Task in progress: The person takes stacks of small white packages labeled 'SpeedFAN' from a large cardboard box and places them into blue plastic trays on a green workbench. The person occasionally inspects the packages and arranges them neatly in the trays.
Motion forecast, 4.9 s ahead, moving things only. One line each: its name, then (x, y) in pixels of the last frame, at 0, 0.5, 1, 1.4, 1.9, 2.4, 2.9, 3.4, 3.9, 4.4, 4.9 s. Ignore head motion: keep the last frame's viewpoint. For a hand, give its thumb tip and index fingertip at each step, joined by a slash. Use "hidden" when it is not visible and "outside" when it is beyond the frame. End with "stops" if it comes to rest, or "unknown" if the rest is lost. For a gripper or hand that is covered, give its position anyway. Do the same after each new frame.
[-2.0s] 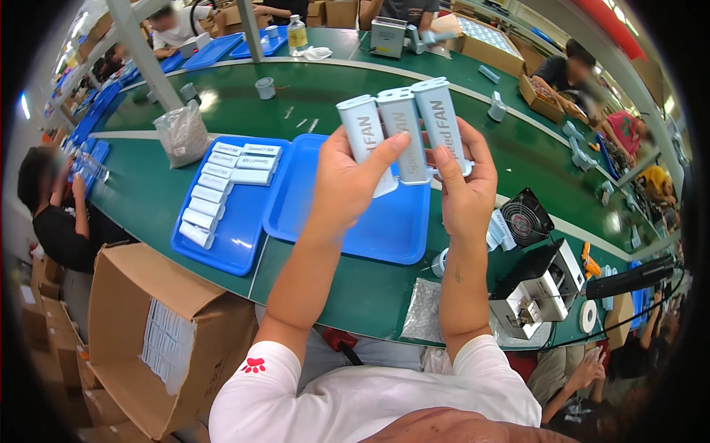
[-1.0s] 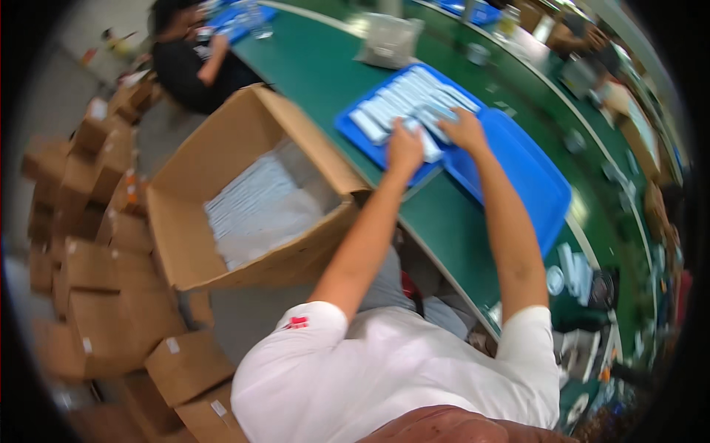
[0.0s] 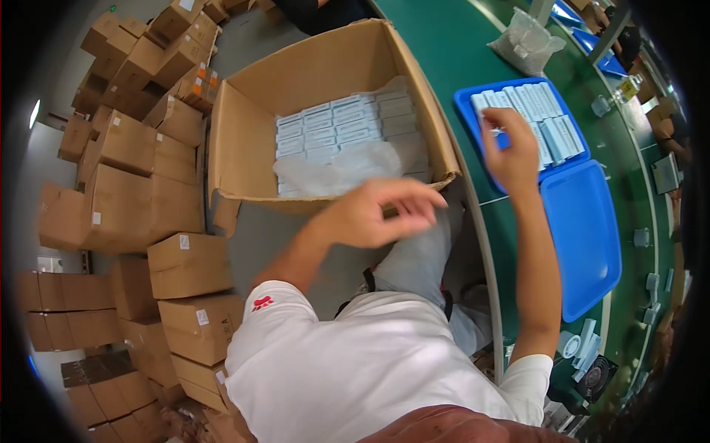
translucent white packing sheet: (344, 168) (344, 168) (366, 173) (404, 146) (404, 164) (411, 152) (400, 155) (400, 138) (397, 138) (393, 142) (387, 130)
left hand: (424, 227)/(438, 208) (367, 164)/(361, 146) (357, 165)/(366, 158) (415, 142)/(420, 139) (387, 181)/(389, 155) (429, 171)/(426, 168) (374, 163)/(380, 158) (387, 184)/(397, 186) (378, 167)/(373, 152) (366, 197)/(370, 181) (360, 190)/(366, 170)
right hand: (487, 125)/(485, 114) (382, 222)/(402, 231) (380, 219)/(400, 229) (380, 217)/(400, 225) (381, 216)/(400, 224) (382, 211)/(400, 218) (385, 209)/(400, 213) (413, 198)/(417, 185) (413, 189)/(417, 154) (410, 188)/(412, 158) (386, 180)/(387, 175)

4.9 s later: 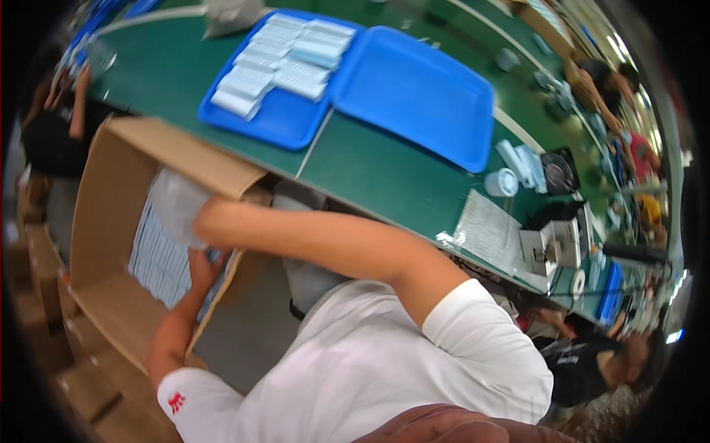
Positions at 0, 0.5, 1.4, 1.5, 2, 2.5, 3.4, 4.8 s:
translucent white packing sheet: (180, 205) (194, 227) (194, 227) (194, 227) (194, 227) (197, 214) (192, 214) (179, 224)
round pale blue fan head: (506, 59) (506, 59) (486, 77) (475, 89) (472, 99) stops
left hand: (224, 255)/(211, 237) (207, 263)/(193, 242) (195, 253)/(178, 227) (195, 250)/(179, 224) (224, 253)/(190, 214) (221, 250)/(197, 219) (230, 248)/(209, 218) (180, 298)/(148, 259)
right hand: (218, 240)/(216, 235) (445, 48)/(438, 32) (486, 88)/(482, 59) (476, 102)/(470, 72) (329, 147)/(300, 128) (252, 206)/(252, 204) (233, 215)/(233, 211) (218, 226)/(217, 221)

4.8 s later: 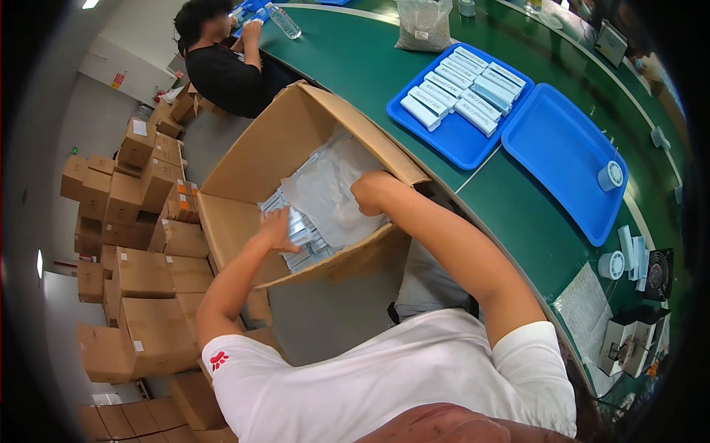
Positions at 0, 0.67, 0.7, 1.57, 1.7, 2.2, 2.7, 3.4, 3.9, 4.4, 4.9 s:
translucent white packing sheet: (335, 190) (359, 193) (359, 193) (359, 193) (359, 193) (359, 193) (359, 193) (359, 195) (366, 223) (355, 201) (355, 201)
stack of pale blue SpeedFAN casings: (300, 227) (423, 111) (433, 116) (459, 141) (455, 138) (459, 133) (453, 130) (458, 135) stops
left hand: (297, 251)/(285, 208) (398, 138)/(422, 76) (412, 141)/(441, 83) (432, 154)/(479, 127) (430, 153)/(470, 122) (436, 169)/(460, 122) (430, 154)/(453, 100) (356, 192)/(348, 181) (392, 216)/(398, 212) (337, 202)/(335, 192) (340, 205)/(336, 193)
right hand: (369, 207)/(370, 203) (438, 211)/(433, 205) (446, 209)/(441, 203) (462, 203)/(460, 198) (461, 204)/(460, 198) (441, 171)/(455, 136) (444, 164)/(459, 130) (360, 204)/(354, 191) stops

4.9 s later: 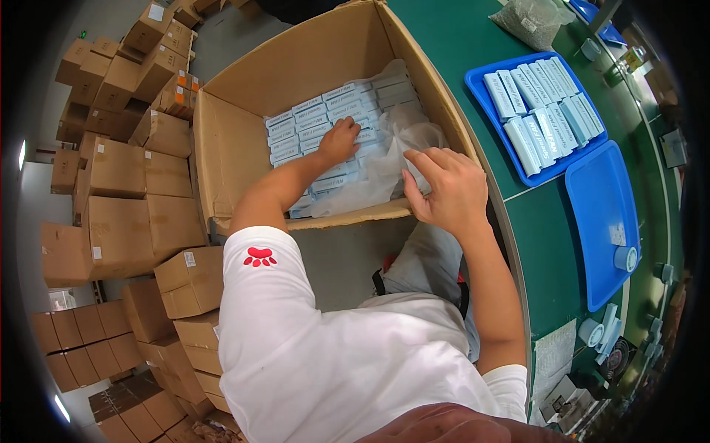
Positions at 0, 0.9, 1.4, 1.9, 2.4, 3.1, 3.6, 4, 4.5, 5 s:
bunch of four pale blue SpeedFAN casings: hidden hidden hidden hidden hidden hidden hidden (363, 111) (364, 134) (371, 125)
left hand: (357, 147)/(357, 133) (359, 147)/(351, 103) (362, 144)/(352, 103) (360, 154)/(353, 103) (355, 145)/(351, 99) (356, 145)/(353, 105) (357, 149)/(353, 106) (367, 135)/(359, 97) (352, 154)/(352, 120) (387, 130)/(371, 104)
right hand: (410, 174)/(413, 160) (407, 178)/(409, 165) (408, 178)/(412, 166) (407, 178)/(410, 165) (398, 179)/(408, 174) (396, 180)/(403, 172) (398, 182)/(409, 176) (406, 181)/(417, 175) (405, 187)/(410, 172) (409, 184)/(412, 169)

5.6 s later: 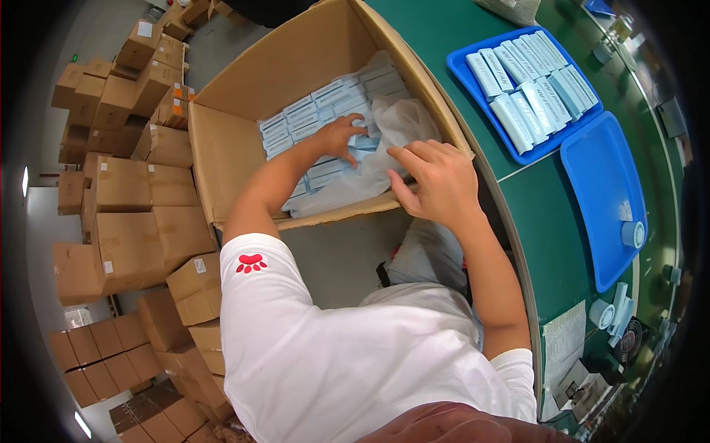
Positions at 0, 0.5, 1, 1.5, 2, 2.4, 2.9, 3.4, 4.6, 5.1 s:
bunch of four pale blue SpeedFAN casings: (362, 135) (352, 145) (307, 103) (632, 161) hidden hidden hidden hidden hidden hidden
left hand: (352, 166)/(366, 135) (348, 162)/(351, 142) (294, 123)/(290, 99) (613, 200)/(621, 157) unknown
right hand: (397, 173)/(397, 156) (383, 176)/(390, 164) (380, 171)/(390, 163) (619, 208)/(658, 152) unknown

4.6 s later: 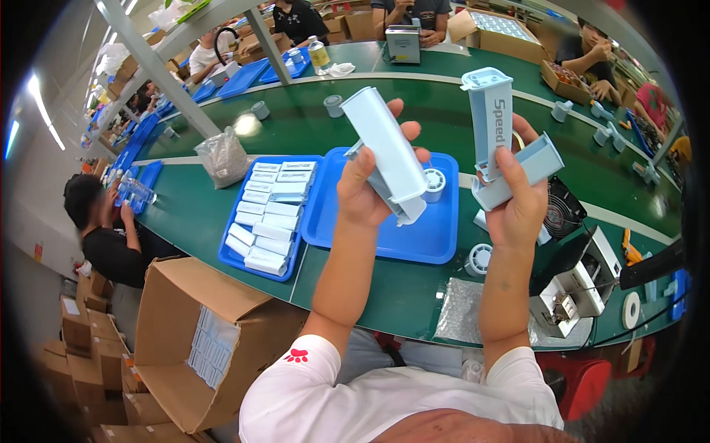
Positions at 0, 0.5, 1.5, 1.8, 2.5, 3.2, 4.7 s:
bunch of four pale blue SpeedFAN casings: (444, 153) (409, 171) (463, 198) (438, 190) (456, 182) (441, 166) (426, 167)
left hand: (346, 151)/(388, 103) (301, 166)/(301, 144) (447, 153)/(425, 109) (435, 157)/(420, 107) (415, 151)/(401, 101) (413, 137)/(396, 105) (419, 181)/(416, 125)
right hand: (500, 150)/(505, 114) (511, 159)/(516, 118) (483, 263)/(493, 193) (444, 248)/(441, 175) (492, 249)/(462, 163) (473, 217)/(463, 136) (483, 142)/(480, 112)

